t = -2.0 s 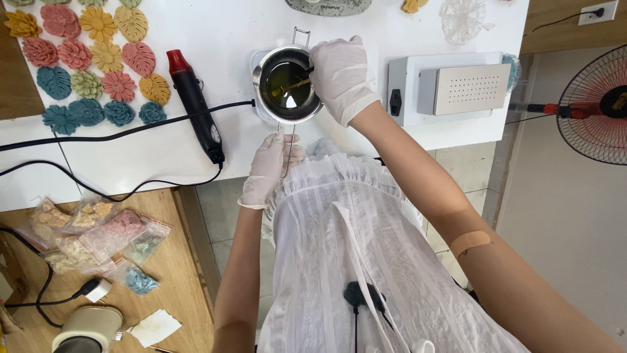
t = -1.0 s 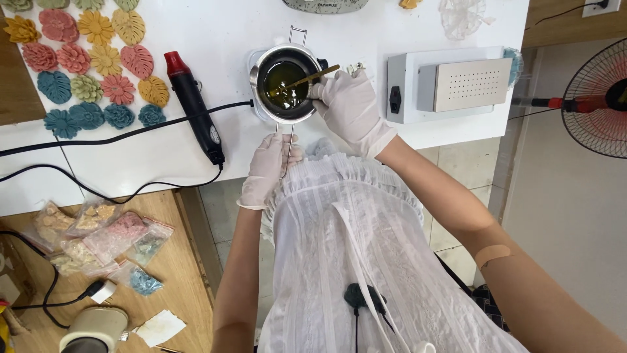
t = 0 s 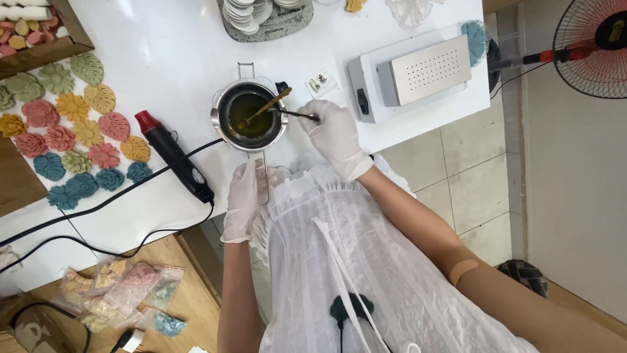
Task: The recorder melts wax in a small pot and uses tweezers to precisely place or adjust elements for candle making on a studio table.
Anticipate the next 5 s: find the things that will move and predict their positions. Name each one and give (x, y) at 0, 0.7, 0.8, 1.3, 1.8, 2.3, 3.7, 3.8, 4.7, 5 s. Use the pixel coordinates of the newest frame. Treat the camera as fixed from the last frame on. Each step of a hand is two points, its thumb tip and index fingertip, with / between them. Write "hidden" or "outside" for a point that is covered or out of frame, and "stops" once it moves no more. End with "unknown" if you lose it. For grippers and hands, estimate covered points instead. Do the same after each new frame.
black tweezers: (297, 115) (344, 77) (341, 75) (339, 76) (345, 77) (288, 96) (264, 107) (263, 106) (281, 128) (282, 135)
left hand: (252, 161)/(262, 162) (233, 161)/(243, 160) stops
right hand: (298, 119)/(300, 114) (349, 80)/(353, 80) (347, 78)/(350, 77) (348, 76)/(348, 77) (349, 79)/(354, 78) (284, 97)/(287, 90) (264, 111)/(264, 104) (265, 111)/(264, 104) (278, 126)/(278, 122) (285, 131)/(288, 127)

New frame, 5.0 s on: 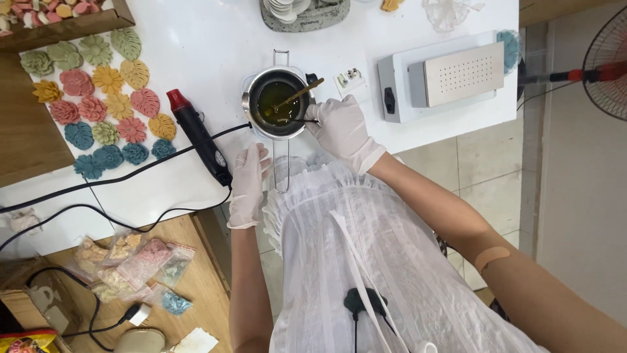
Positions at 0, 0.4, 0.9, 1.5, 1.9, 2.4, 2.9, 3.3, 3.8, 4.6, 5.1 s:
black tweezers: (305, 121) (311, 116) (379, 95) (367, 85) (367, 85) (376, 74) (302, 95) (297, 95) (297, 97) (322, 80) (317, 87)
left hand: (252, 148)/(262, 147) (253, 148)/(260, 146) (228, 144)/(235, 144) (225, 150)/(233, 150) (227, 143)/(238, 144) (228, 144)/(239, 143) (239, 149)/(251, 145) (239, 152)/(248, 149) (238, 153)/(248, 149) (241, 149)/(250, 147) (243, 149)/(252, 146)
right hand: (308, 117)/(311, 114) (308, 129)/(307, 124) (378, 99)/(383, 97) (371, 86)/(374, 87) (372, 86)/(376, 86) (377, 80)/(383, 75) (303, 97)/(307, 89) (304, 99)/(300, 91) (302, 99)/(300, 94) (316, 91)/(317, 88) (311, 98)/(313, 91)

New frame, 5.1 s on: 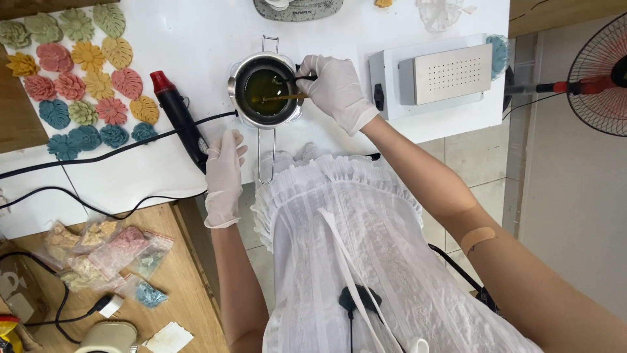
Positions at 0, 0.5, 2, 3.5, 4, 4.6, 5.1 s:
gold stirring spoon: (282, 97) (282, 97) (282, 97) (289, 90) (290, 76) (273, 74) (262, 82)
black tweezers: (305, 77) (325, 72) (371, 83) (352, 120) stops
left hand: (226, 136)/(237, 134) (219, 134)/(223, 136) (236, 135)/(236, 134) (255, 137)/(290, 142) (254, 125)/(282, 152) (248, 130)/(275, 156) (246, 130)/(272, 156)
right hand: (298, 89)/(300, 82) (312, 80)/(314, 78) (362, 87)/(367, 84) (306, 88)/(306, 81) (301, 60)/(298, 67) (271, 58)/(269, 60) (264, 74)/(259, 70)

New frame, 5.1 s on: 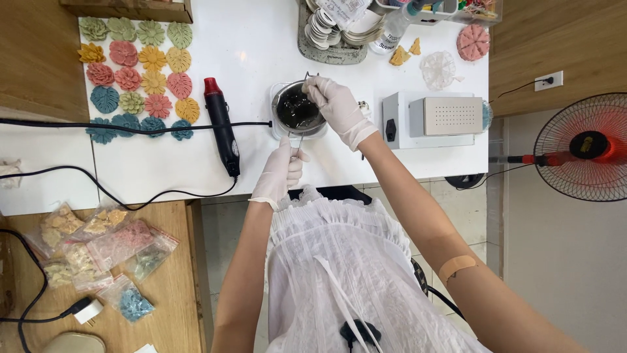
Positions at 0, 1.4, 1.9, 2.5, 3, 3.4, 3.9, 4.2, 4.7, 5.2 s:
small steel melting pot with wire handle: (299, 108) (333, 64) (334, 57) (321, 78) (341, 74) (331, 80) (316, 79) (316, 76) (309, 81) (315, 76)
gold stirring spoon: (305, 97) (390, 47) (386, 39) (363, 57) (397, 43) (380, 54) (375, 58) (369, 62) (368, 74) (346, 102)
left hand: (283, 135)/(303, 161) (313, 112)/(333, 145) (318, 109)/(331, 136) (302, 122)/(325, 157) (314, 119)/(330, 151) (310, 127)/(331, 161) (298, 127)/(321, 158) (298, 127)/(320, 159) (295, 133)/(320, 156) (304, 131)/(328, 155)
right hand: (313, 88)/(308, 85) (401, 67)/(398, 60) (398, 56)/(396, 48) (375, 72)/(371, 66) (417, 68)/(415, 63) (401, 75)/(395, 69) (394, 76)/(389, 70) (388, 79)/(383, 73) (381, 89)/(377, 81) (371, 98)/(364, 104)

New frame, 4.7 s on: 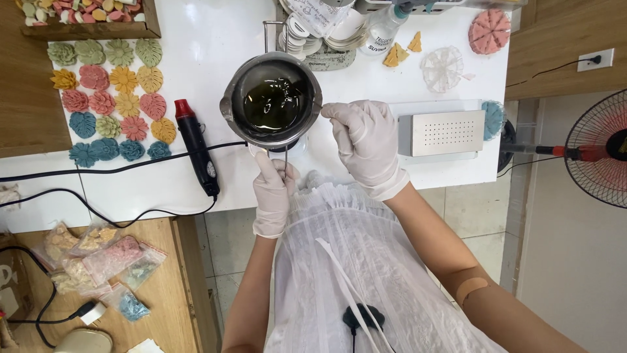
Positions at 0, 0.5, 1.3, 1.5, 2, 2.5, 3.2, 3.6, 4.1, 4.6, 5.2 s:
small steel melting pot with wire handle: (271, 100) (275, 97) (283, 128) (280, 125) (283, 111) stops
gold stirring spoon: (315, 108) (302, 131) (316, 119) (316, 120) (313, 120) (303, 116) stops
left hand: (262, 155)/(292, 176) (269, 154)/(298, 176) (266, 166)/(287, 194) (264, 162)/(286, 189) (259, 161)/(286, 171) (216, 191)/(222, 194) (225, 154)/(193, 147) (214, 158)/(173, 154) (210, 201)/(193, 200) (323, 160)/(276, 168) (345, 195)/(319, 187)
right hand: (337, 119)/(328, 113) (333, 124)/(327, 129) (340, 121)/(333, 120) (341, 123)/(332, 121) (337, 129)/(333, 120) (357, 146)/(369, 131) (348, 156)/(357, 137) (368, 148)/(372, 124) outside (563, 106)/(566, 104) (465, 78)/(462, 77)

